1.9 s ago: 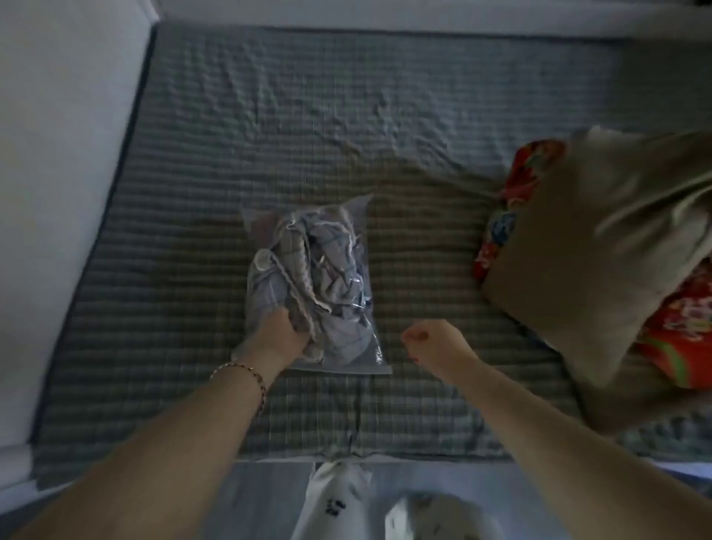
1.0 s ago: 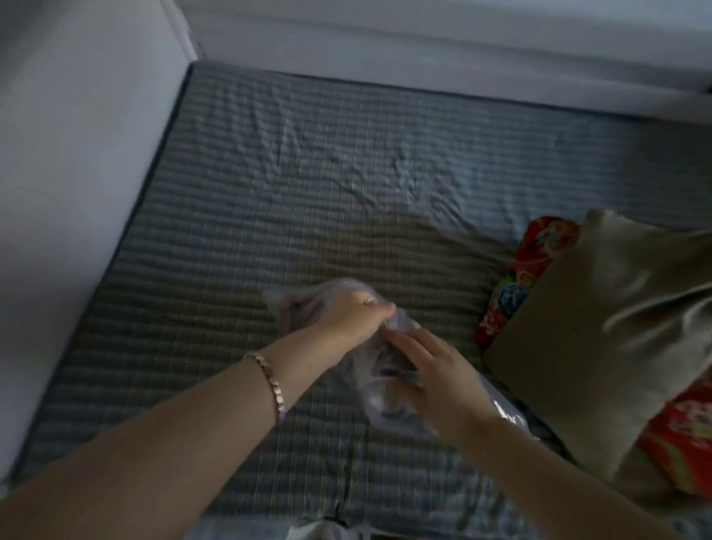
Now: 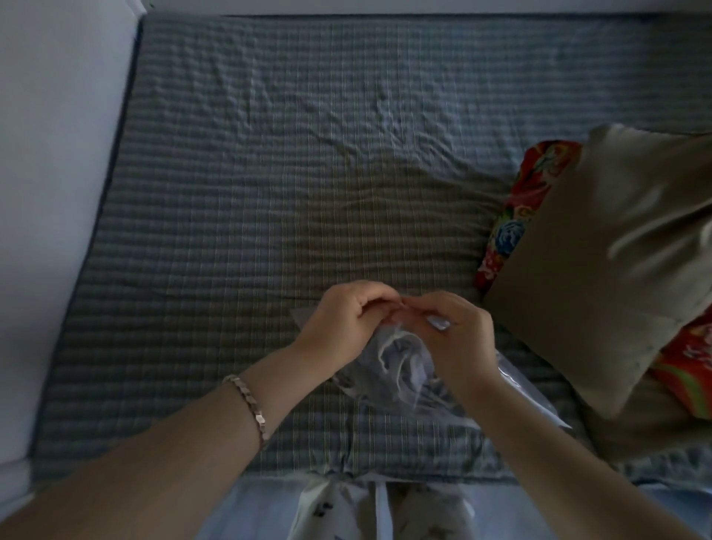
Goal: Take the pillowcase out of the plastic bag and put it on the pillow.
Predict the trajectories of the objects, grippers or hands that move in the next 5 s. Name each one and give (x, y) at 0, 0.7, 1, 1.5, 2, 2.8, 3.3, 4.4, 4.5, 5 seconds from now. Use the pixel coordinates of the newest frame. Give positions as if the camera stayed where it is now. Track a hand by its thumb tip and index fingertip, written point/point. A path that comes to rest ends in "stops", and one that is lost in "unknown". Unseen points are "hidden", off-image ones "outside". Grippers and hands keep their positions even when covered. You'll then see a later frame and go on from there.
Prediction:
clear plastic bag: (398, 373) (374, 327) (378, 315) (350, 337) (297, 248) (393, 228) (445, 217) stops
grey checked pillowcase: (400, 365) (395, 323) (380, 305) (357, 311) (549, 136) (537, 247) (533, 441) (543, 452) (512, 419) (383, 362)
left hand: (390, 300)/(405, 302) (345, 321)/(361, 286) (368, 373)/(369, 378) (298, 336)/(306, 334) (225, 115)/(239, 114) (395, 191)/(424, 174) (692, 314)/(633, 289) (685, 399)/(672, 346) (582, 286)/(604, 281) (273, 269)/(304, 268)
right hand: (398, 312)/(397, 299) (474, 343)/(476, 348) (460, 316)/(448, 300) (408, 335)/(399, 330) (674, 105)/(604, 89) outside (540, 366)/(523, 271) (558, 294)/(557, 291) (557, 298)/(551, 300) (511, 289)/(517, 262)

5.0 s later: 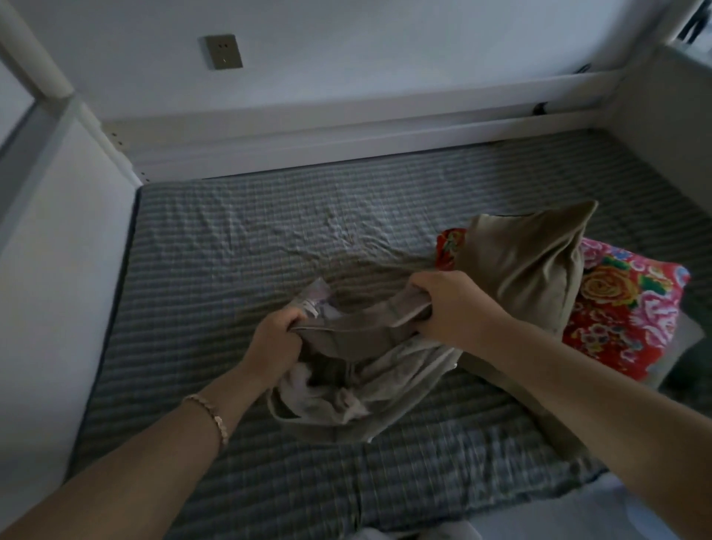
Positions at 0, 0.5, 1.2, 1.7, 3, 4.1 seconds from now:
grey checked pillowcase: (362, 367) (447, 327) (432, 316) (414, 339) (400, 361) (476, 299)
brown pillow: (523, 278) (523, 278) (513, 296) (503, 327) (452, 362) (486, 377)
left hand: (292, 338)/(311, 332) (391, 287)/(407, 264) (425, 273)/(418, 270) (438, 279)/(431, 303) (392, 352)/(392, 341) (466, 323)/(492, 321)
right hand: (410, 317)/(409, 304) (540, 298)/(530, 296) (526, 295)/(548, 294) (509, 289)/(505, 284) (451, 342)/(456, 328) (490, 357)/(475, 356)

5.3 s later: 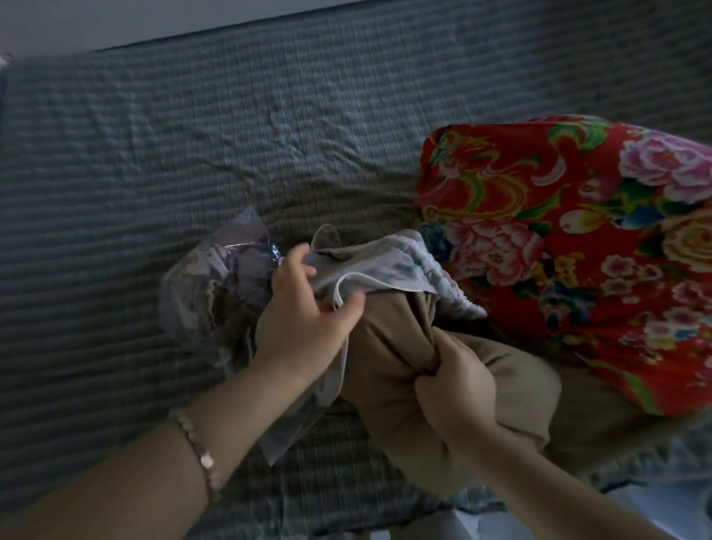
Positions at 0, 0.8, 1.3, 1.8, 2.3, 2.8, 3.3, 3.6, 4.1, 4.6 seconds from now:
grey checked pillowcase: (373, 273) (387, 266) (409, 259) (360, 323) (393, 336) (411, 313) (417, 322) (416, 322) (405, 296) (396, 292)
brown pillow: (417, 384) (445, 383) (414, 390) (390, 443) (402, 434) stops
left hand: (365, 288)/(323, 246) (370, 332)/(362, 299) (340, 326)/(341, 312) (335, 422)/(326, 419) (387, 279)/(379, 267) (463, 380)/(467, 390) (385, 288)/(374, 291) (380, 306)/(366, 307) (369, 251)/(366, 250) (364, 306)/(361, 288)
right hand: (424, 372)/(411, 348) (454, 313)/(443, 300) (442, 345)/(461, 319) (414, 368)/(411, 355) (457, 397)/(451, 391) (472, 399)/(455, 391) (479, 391)/(465, 359) (469, 397)/(457, 373) (471, 378)/(464, 375) (505, 377)/(510, 372)

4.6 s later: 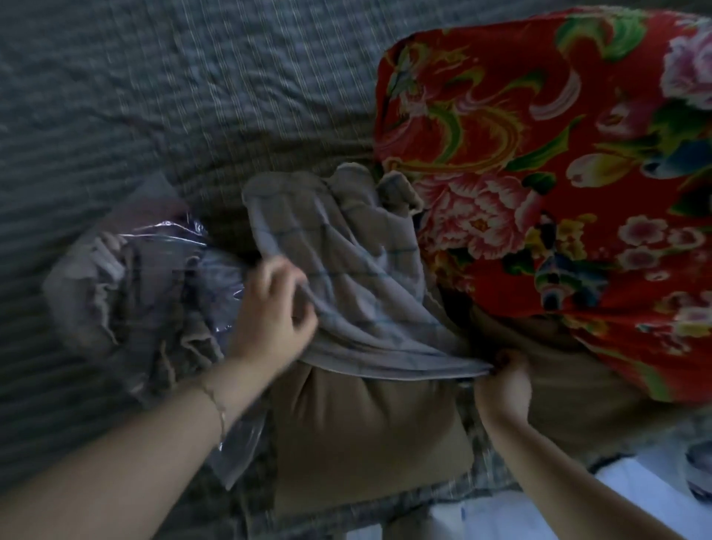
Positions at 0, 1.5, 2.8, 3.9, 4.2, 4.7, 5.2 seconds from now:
grey checked pillowcase: (350, 284) (321, 289) (335, 300) (269, 203) (267, 241) (316, 274) (321, 305)
brown pillow: (367, 434) (419, 463) (447, 463) (383, 394) (354, 416) (368, 424) (365, 437)
left hand: (310, 306)/(304, 283) (277, 402)/(262, 428) (352, 460)/(336, 436) (239, 362)/(231, 337) (253, 478)/(213, 501) (262, 396)/(258, 403) (274, 322)/(264, 335)
right hand: (492, 367)/(497, 358) (432, 393)/(439, 372) (443, 377)/(439, 337) (457, 263)/(480, 155) (409, 266)/(396, 161) (412, 373)/(404, 351) (423, 374)/(410, 367)

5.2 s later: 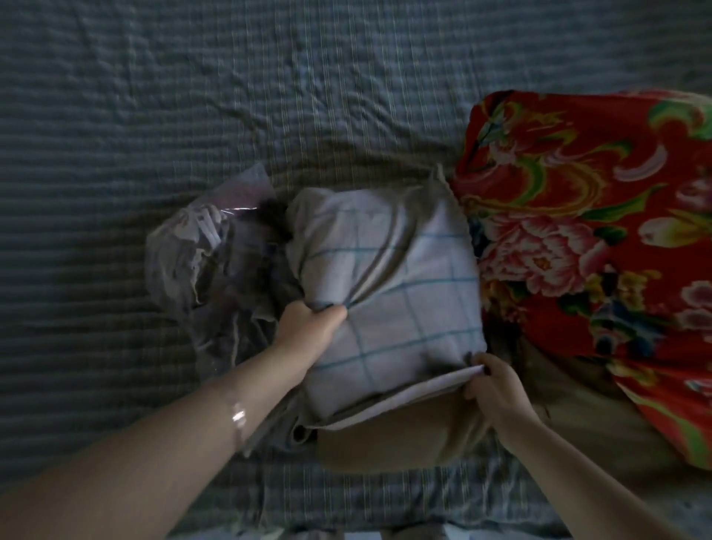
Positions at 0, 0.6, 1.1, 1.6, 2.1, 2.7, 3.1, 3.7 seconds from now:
grey checked pillowcase: (389, 301) (399, 303) (397, 333) (398, 342) (392, 355) (418, 375) (383, 236) (362, 271)
brown pillow: (400, 432) (360, 461) (326, 486) (321, 488) (312, 496) (434, 436) (554, 376) (399, 405)
left hand: (348, 305)/(334, 316) (451, 347)/(452, 328) (351, 323)/(341, 321) (332, 348)/(336, 336) (322, 371)/(324, 367) (491, 299)/(417, 295) (347, 331)/(345, 300) (358, 416)/(330, 412)
right hand: (469, 385)/(459, 375) (535, 379)/(518, 383) (428, 339)/(430, 332) (441, 368)/(441, 368) (418, 445)/(434, 457) (446, 402)/(442, 381) (348, 425)/(335, 387) (426, 386)/(479, 384)

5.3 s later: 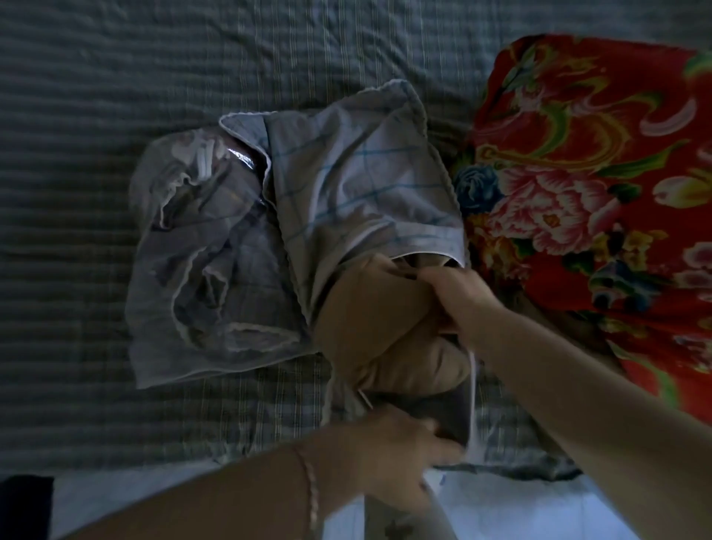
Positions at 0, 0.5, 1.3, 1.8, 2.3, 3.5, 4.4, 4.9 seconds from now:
grey checked pillowcase: (365, 206) (366, 228) (364, 239) (370, 231) (398, 243) (377, 253) (370, 267) (370, 256)
brown pillow: (389, 328) (387, 348) (341, 346) (440, 341) (611, 342) (342, 329) (342, 329) hidden
right hand: (411, 271)/(420, 282) (448, 332)/(447, 310) (325, 418)/(323, 404) (506, 461)/(511, 446) (492, 444)/(519, 466) (319, 378)/(325, 375) (369, 352)/(369, 359) (463, 342)/(466, 362)

